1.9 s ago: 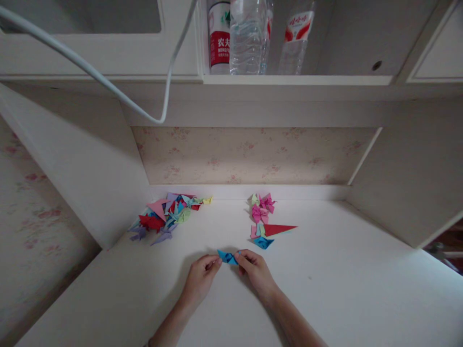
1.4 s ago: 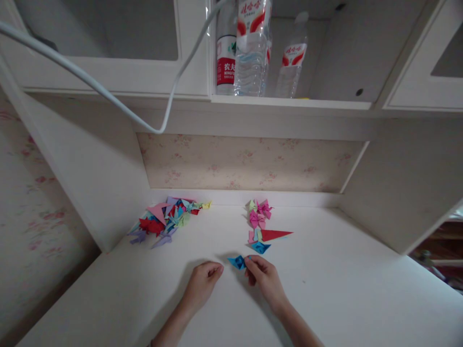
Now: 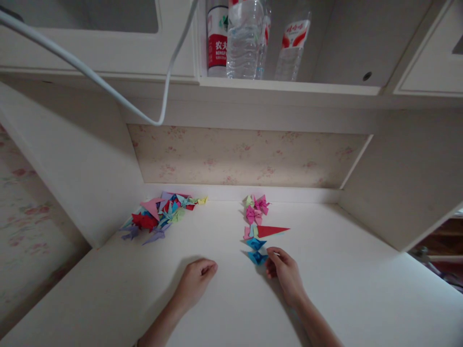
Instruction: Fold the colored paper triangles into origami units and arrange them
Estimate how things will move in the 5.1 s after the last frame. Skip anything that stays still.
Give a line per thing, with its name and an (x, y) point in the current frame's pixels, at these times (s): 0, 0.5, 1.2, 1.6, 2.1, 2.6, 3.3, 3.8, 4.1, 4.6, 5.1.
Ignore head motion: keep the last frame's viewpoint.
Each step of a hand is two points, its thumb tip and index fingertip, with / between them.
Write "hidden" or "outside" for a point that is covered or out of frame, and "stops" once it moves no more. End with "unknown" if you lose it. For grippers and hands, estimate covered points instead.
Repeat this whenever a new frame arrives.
red origami boat: (190, 206) (190, 206) (190, 206) (190, 206) (190, 206) (192, 205) (238, 250) (265, 276) (262, 271) (261, 276) (259, 270)
left hand: (216, 266)/(218, 274) (216, 266)/(219, 273) (217, 266)/(218, 275) (216, 265)/(217, 273) (196, 217)/(197, 213) (187, 209)/(189, 208) (228, 250)/(229, 255) (253, 272)/(256, 280) (252, 268)/(255, 274) (251, 270)/(255, 276) (251, 265)/(256, 268)
right hand: (268, 249)/(266, 252) (271, 249)/(268, 251) (268, 251)/(265, 252) (267, 250)/(265, 252) (272, 248)/(268, 249) (272, 246)/(267, 249) (281, 245)/(278, 245) (280, 245)/(275, 246) (278, 248)/(273, 250) (273, 252)/(268, 253) (272, 251)/(267, 253)

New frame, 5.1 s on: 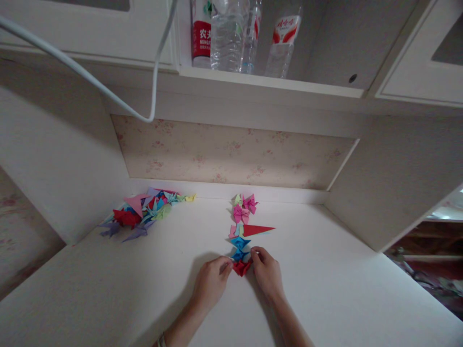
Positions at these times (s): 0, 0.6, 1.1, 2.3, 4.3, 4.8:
purple origami flower: (138, 231) (138, 231) (138, 231) (138, 231) (136, 229) (140, 243)
left hand: (231, 264)/(236, 267) (228, 264)/(232, 266) (195, 261)/(199, 264) (201, 267)/(204, 272) (201, 261)/(202, 264) (204, 270)/(203, 275)
right hand: (254, 250)/(249, 252) (255, 250)/(251, 252) (257, 252)/(255, 253) (255, 249)/(254, 251) (118, 246)/(124, 232) (139, 248)/(137, 247)

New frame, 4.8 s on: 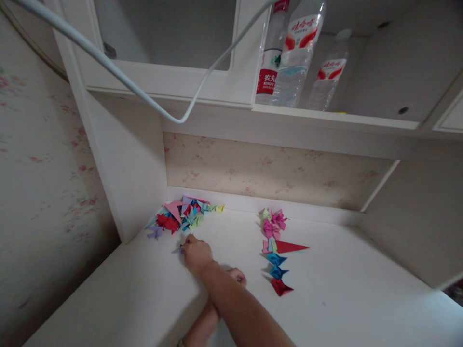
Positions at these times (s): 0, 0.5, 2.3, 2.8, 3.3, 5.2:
purple origami flower: (181, 248) (225, 255) (247, 271) (247, 273) (260, 260) (287, 232)
right hand: (186, 252)/(183, 251) (231, 255)/(227, 252) (257, 272)/(259, 259) (252, 271)/(247, 275) (264, 262)/(261, 267) (305, 238)/(302, 230)

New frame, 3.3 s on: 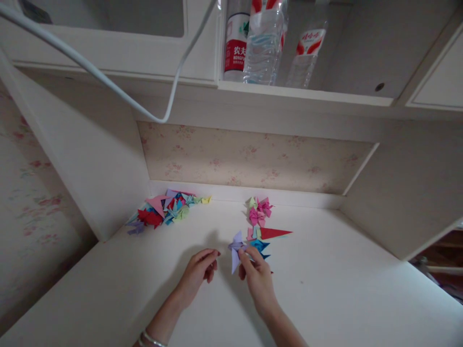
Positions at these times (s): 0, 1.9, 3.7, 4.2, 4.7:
purple origami flower: (237, 248) (271, 218) stops
pink paper airplane: (156, 204) (156, 204) (162, 200) (178, 205) (215, 244)
left hand: (219, 252)/(221, 256) (223, 259)/(224, 265) (172, 208)/(165, 211) (183, 221)/(182, 226) (223, 261)/(219, 269)
right hand: (241, 250)/(239, 254) (286, 223)/(284, 216) (219, 292)/(214, 298) (219, 288)/(217, 292) (238, 269)/(232, 271)

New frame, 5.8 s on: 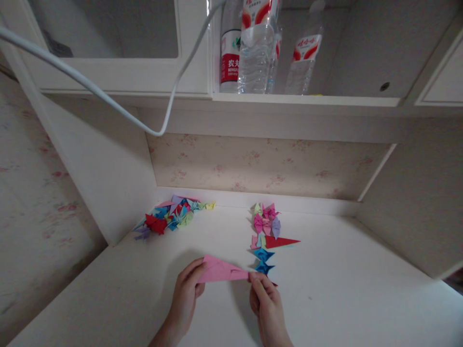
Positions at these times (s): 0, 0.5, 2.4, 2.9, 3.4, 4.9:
pink paper airplane: (223, 272) (232, 276) (287, 236) (285, 242) stops
left hand: (207, 265)/(208, 268) (219, 271)/(223, 275) (281, 239)/(275, 242) (277, 241)/(275, 239) (274, 229)/(267, 235) (228, 286)/(217, 296)
right hand: (253, 274)/(250, 285) (249, 273)/(249, 295) (223, 296)/(216, 316) (224, 308)/(216, 321) (223, 298)/(214, 313) (182, 209)/(182, 213)

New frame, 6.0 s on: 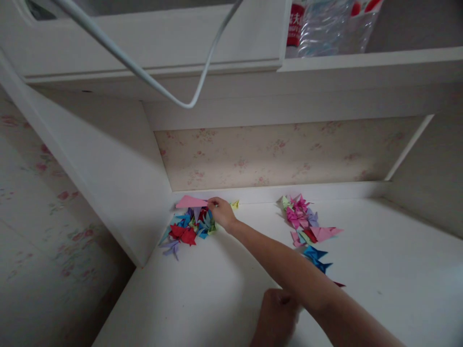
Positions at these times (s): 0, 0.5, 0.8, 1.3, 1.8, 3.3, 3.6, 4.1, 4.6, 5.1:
pink paper airplane: (191, 202) (282, 259) (303, 272) (307, 275) (312, 277) (314, 281) (328, 271) (337, 230) (326, 232) (339, 234)
left hand: (304, 293)/(298, 315) (277, 273)/(290, 300) (288, 281)/(292, 297) (295, 287)/(297, 299) (287, 282)/(286, 292) (300, 289)/(296, 302) (305, 290)/(299, 300) (299, 287)/(294, 295) stops
right hand: (212, 203)/(207, 203) (324, 262)/(314, 259) (348, 276)/(335, 271) (339, 277)/(330, 290) (341, 276)/(336, 296) (354, 273)/(344, 292) (355, 275)/(348, 289) (349, 223)/(347, 224) (340, 227)/(345, 221) (371, 242)/(362, 242)

